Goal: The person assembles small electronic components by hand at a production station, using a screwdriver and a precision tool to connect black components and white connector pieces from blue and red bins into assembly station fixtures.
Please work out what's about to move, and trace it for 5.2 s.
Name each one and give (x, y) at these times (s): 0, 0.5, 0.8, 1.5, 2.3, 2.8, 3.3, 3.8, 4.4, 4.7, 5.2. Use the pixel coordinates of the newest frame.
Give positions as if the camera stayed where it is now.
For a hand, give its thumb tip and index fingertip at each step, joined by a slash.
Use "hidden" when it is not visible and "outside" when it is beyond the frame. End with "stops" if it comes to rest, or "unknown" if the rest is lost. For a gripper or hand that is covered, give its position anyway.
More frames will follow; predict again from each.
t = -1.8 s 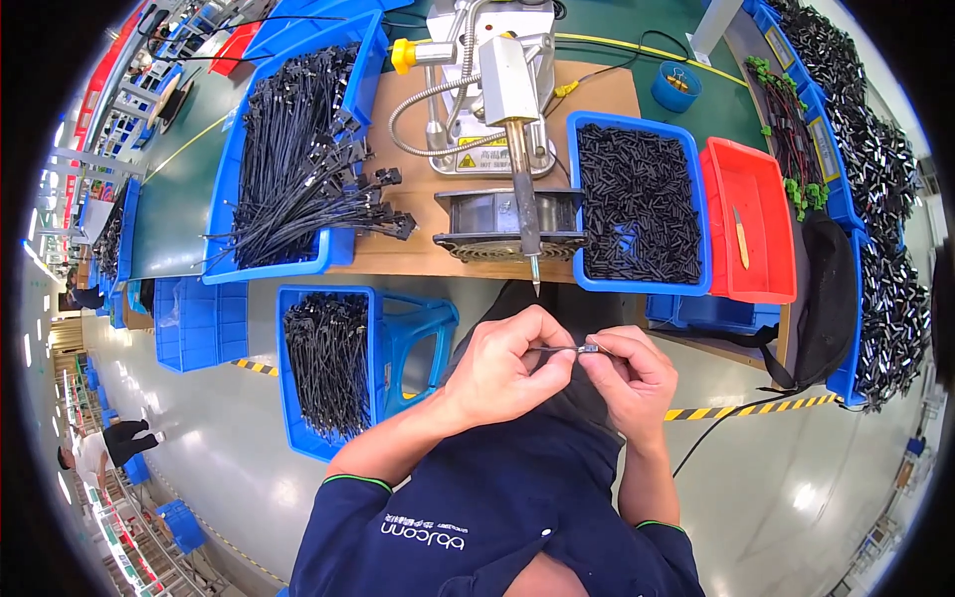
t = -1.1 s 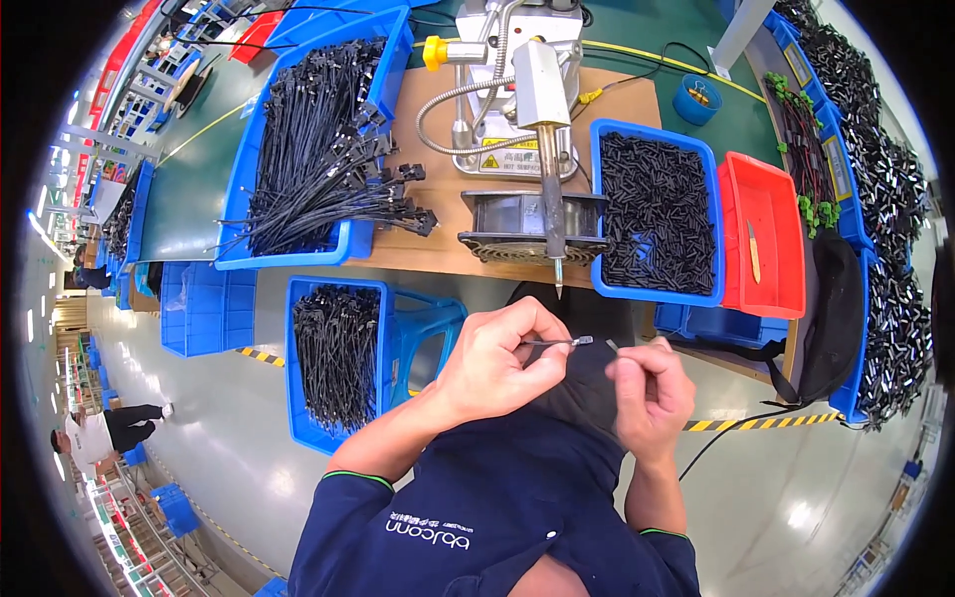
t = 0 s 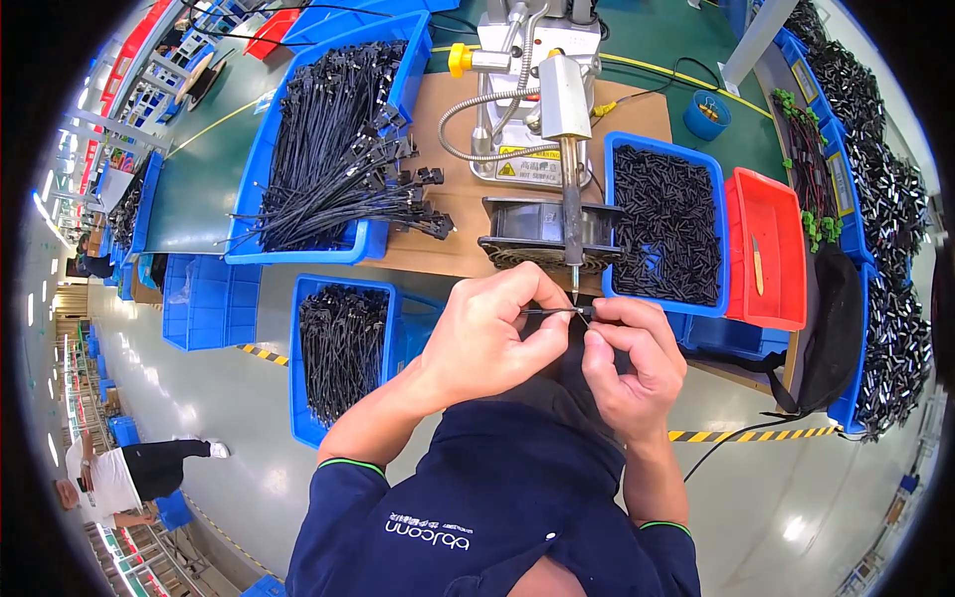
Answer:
black cable with connector: (564, 310) (562, 304) (562, 303) (562, 302) (565, 337) (503, 328) (326, 329) hidden hidden hidden hidden
black cable with connector: hidden hidden hidden hidden hidden hidden hidden hidden hidden (167, 123) (534, 387)
thin metal pin tool: (583, 321) (583, 314) (582, 312) (581, 316) (604, 341) hidden hidden hidden hidden (637, 319) hidden
left hand: (551, 322)/(545, 312) (548, 316)/(543, 304) (549, 313)/(542, 302) (555, 313)/(542, 304) (565, 343)/(558, 342) (492, 339)/(482, 337) (331, 319)/(325, 318) (325, 183)/(325, 171) (338, 120)/(343, 112) (179, 138)/(202, 137) (522, 403)/(518, 402)
right hand: (587, 336)/(593, 331) (583, 329)/(592, 323) (584, 326)/(590, 320) (583, 336)/(591, 330) (584, 351)/(593, 327) (665, 272)/(675, 263) (663, 248)/(670, 248) (673, 263)/(677, 249) (647, 300)/(650, 293) (638, 313)/(643, 305) (555, 400)/(552, 388)

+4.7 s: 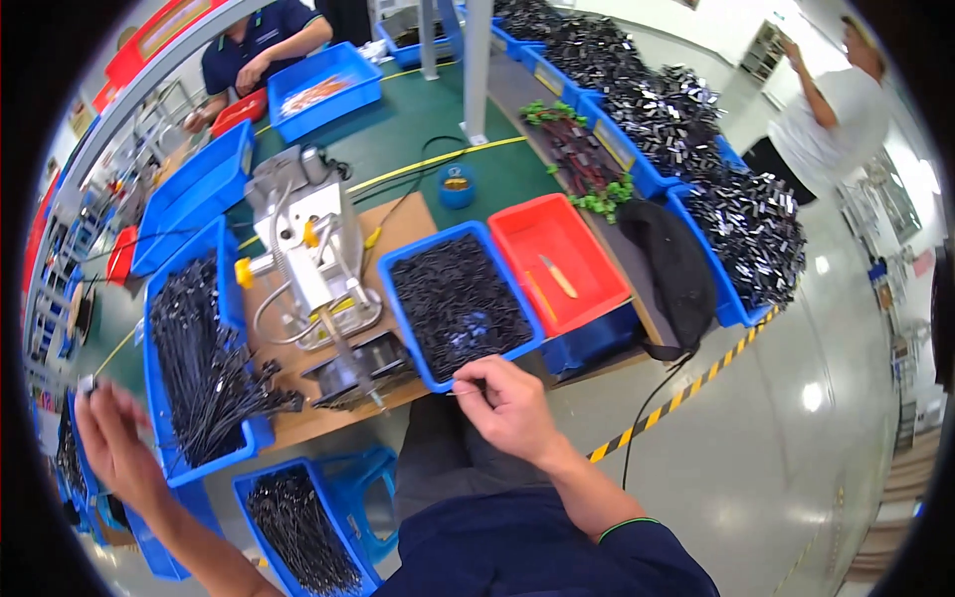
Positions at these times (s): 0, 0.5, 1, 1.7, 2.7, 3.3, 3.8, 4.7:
black cable with connector: (88, 385) (415, 482) (442, 444) (446, 439) (448, 442) (450, 437) (447, 432) (438, 435)
left hand: (100, 396)/(114, 391) (418, 498)/(418, 498) (434, 456)/(436, 447) (441, 453)/(441, 444) (436, 450)/(435, 449) (432, 448)/(429, 435) (441, 441)/(431, 432) (438, 442)/(430, 441)
right hand: (458, 387)/(458, 380) (431, 483)/(424, 477) (461, 434)/(454, 423) (457, 440)/(452, 430) (584, 305)/(579, 309) (461, 447)/(456, 433) (459, 440)/(453, 423) (452, 438)/(446, 422)

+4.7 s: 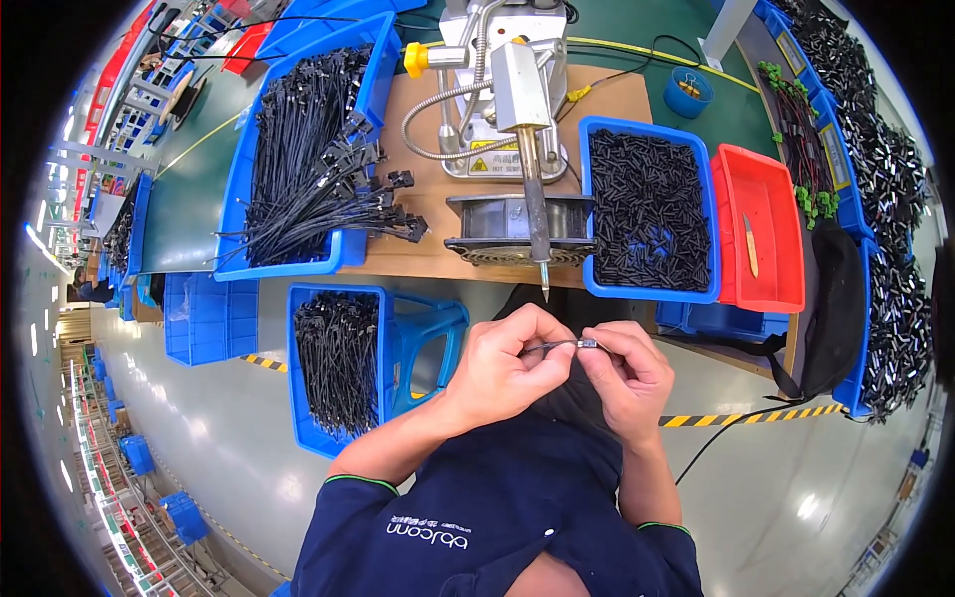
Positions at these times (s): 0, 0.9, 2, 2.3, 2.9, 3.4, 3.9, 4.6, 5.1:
black cable with connector: (567, 343) (543, 323) (537, 298) (537, 299) (537, 300) (548, 318) (541, 353) (308, 326) hidden
thin metal pin tool: hidden (565, 328) (560, 307) (559, 306) (558, 309) hidden hidden hidden hidden
left hand: (564, 351)/(555, 345) (538, 329)/(533, 321) (532, 307)/(521, 300) (531, 308)/(520, 300) (531, 308)/(521, 300) (539, 328)/(532, 322) (527, 370)/(524, 361) (313, 328)/(303, 319) unknown
right hand: (578, 354)/(584, 333) (563, 338)/(576, 335) (560, 316)/(574, 315) (557, 315)/(571, 314) (556, 320)/(570, 319) (583, 339)/(604, 320) (552, 358)/(553, 342) (537, 337)/(538, 333) (569, 319)/(574, 321)

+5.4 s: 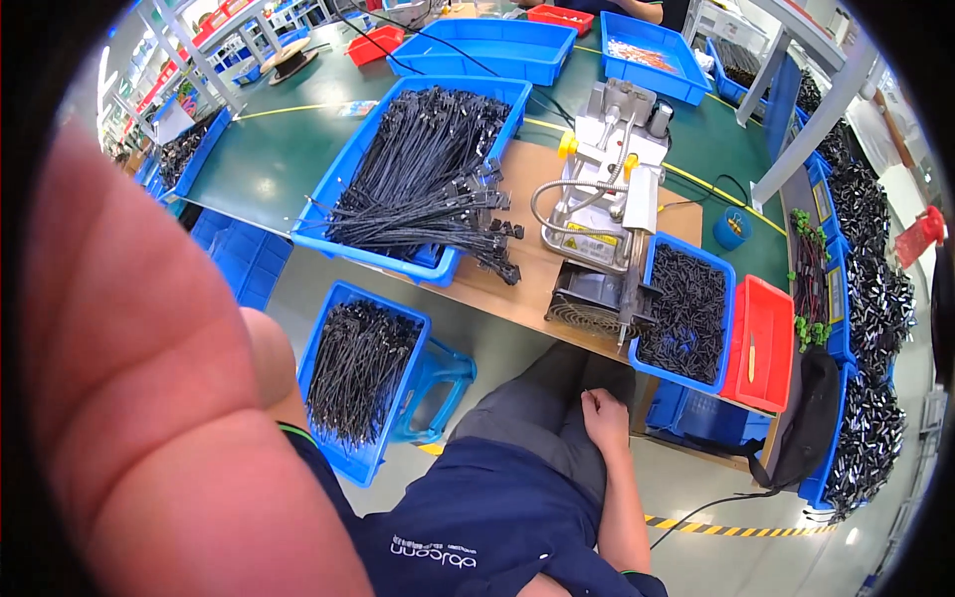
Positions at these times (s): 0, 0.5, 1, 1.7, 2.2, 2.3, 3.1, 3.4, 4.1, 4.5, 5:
black cable with connector: hidden hidden hidden hidden hidden hidden hidden hidden hidden (447, 187) (532, 421)
thin metal pin tool: hidden hidden hidden hidden hidden hidden hidden (534, 401) (538, 395) (576, 376) (623, 349)
right hand: (584, 393)/(586, 398) (576, 401)/(578, 401) (591, 395)/(591, 393) (582, 394)/(585, 396) (583, 395)/(582, 394) (578, 396)/(575, 392) (526, 418)/(519, 426) (535, 410)/(523, 416) (536, 405)/(524, 406) (559, 414)/(545, 412) (688, 377)/(686, 364)

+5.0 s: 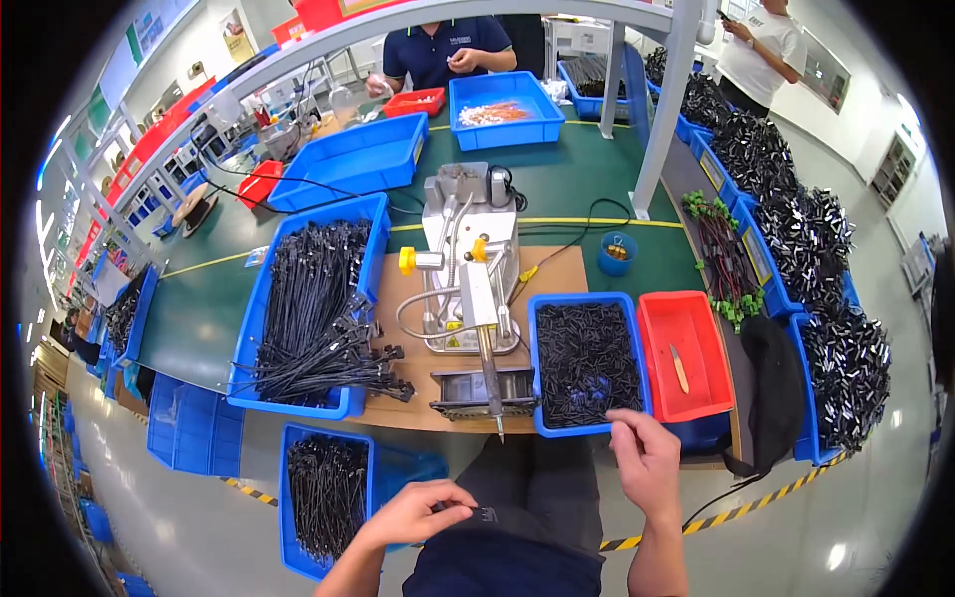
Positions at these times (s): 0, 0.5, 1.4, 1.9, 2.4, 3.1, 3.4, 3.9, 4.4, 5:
black cable with connector: (477, 512) (492, 513) (531, 492) (530, 485) (530, 474) (530, 475) (533, 475) (533, 473) (531, 472) (532, 481)
thin metal pin tool: (542, 423) (577, 383) hidden hidden hidden hidden hidden hidden hidden hidden
left hand: (465, 514)/(467, 507) (480, 518)/(486, 509) (521, 500)/(523, 492) (518, 493)/(519, 486) (522, 489)/(523, 478) (523, 488)/(521, 481) (526, 485)/(523, 478) (524, 481)/(523, 475) (521, 480)/(520, 477) (525, 491)/(521, 485)
right hand: (607, 431)/(603, 418) (577, 390)/(585, 390) (538, 482)/(539, 475) (548, 478)/(551, 468) (542, 477)/(543, 469) (544, 476)/(543, 467) (544, 478)/(542, 466) (546, 477)/(544, 465) (545, 475)/(543, 466) (539, 485)/(536, 477)

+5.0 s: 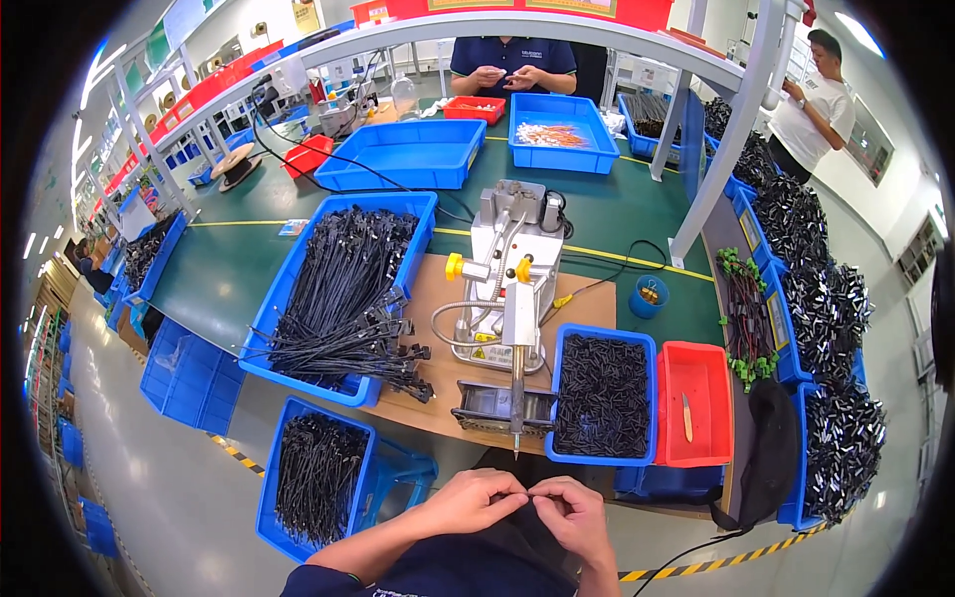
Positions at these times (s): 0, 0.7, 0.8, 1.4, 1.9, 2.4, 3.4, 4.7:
right hand: (534, 500)/(532, 491) (532, 506)/(541, 477) (533, 507)/(544, 478) (668, 459)/(679, 448) (573, 509)/(575, 495) (527, 513)/(531, 501) (525, 509)/(529, 498) (529, 493)/(533, 479)

